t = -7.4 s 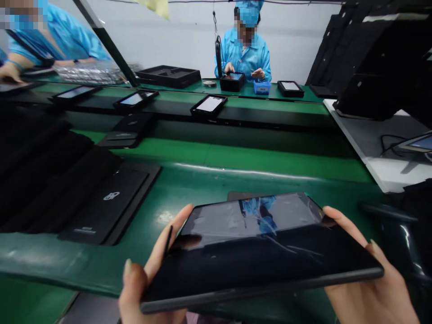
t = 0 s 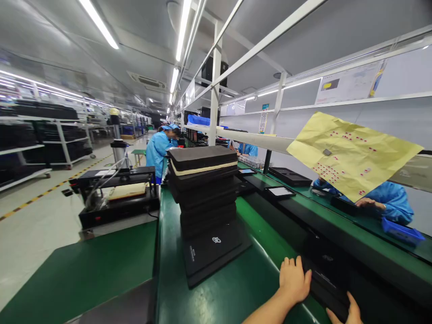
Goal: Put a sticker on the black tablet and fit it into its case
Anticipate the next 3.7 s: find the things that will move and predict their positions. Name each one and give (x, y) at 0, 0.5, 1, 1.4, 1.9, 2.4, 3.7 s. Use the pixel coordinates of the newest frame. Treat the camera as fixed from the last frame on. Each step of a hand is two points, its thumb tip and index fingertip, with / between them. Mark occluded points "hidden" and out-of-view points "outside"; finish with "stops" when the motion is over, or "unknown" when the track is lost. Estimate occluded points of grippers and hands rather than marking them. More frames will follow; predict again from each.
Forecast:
black tablet: (325, 267) (332, 296) outside outside outside outside outside
black foam pad: (327, 295) (305, 294) outside hidden hidden hidden hidden
left hand: (309, 270)/(298, 256) outside outside outside outside outside outside

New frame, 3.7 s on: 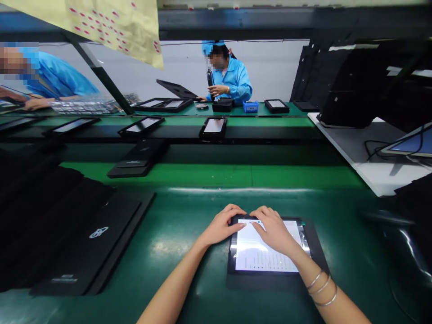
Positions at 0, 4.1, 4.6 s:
right hand: (256, 221)/(250, 215) (84, 6)/outside (75, 3)/(93, 9)

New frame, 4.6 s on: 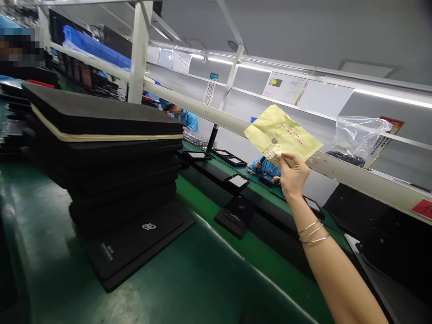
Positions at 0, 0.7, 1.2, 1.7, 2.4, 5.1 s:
black tablet: hidden outside outside outside outside (387, 318)
black foam pad: hidden outside outside outside outside (317, 291)
right hand: (280, 155)/(280, 155) (308, 264)/(313, 276) outside (322, 320)/(317, 322) outside outside/(395, 292)

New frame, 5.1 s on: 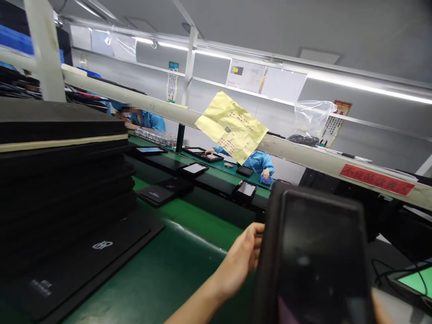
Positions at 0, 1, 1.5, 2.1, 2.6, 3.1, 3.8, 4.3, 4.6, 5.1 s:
black tablet: hidden hidden (276, 271) outside (277, 311) outside outside outside outside outside
right hand: (318, 298)/(328, 244) (317, 104)/(316, 115) (281, 258)/(279, 269) (255, 323)/(251, 309) outside (253, 303)/(249, 294) (250, 294)/(245, 292) (286, 298)/(279, 292) outside outside

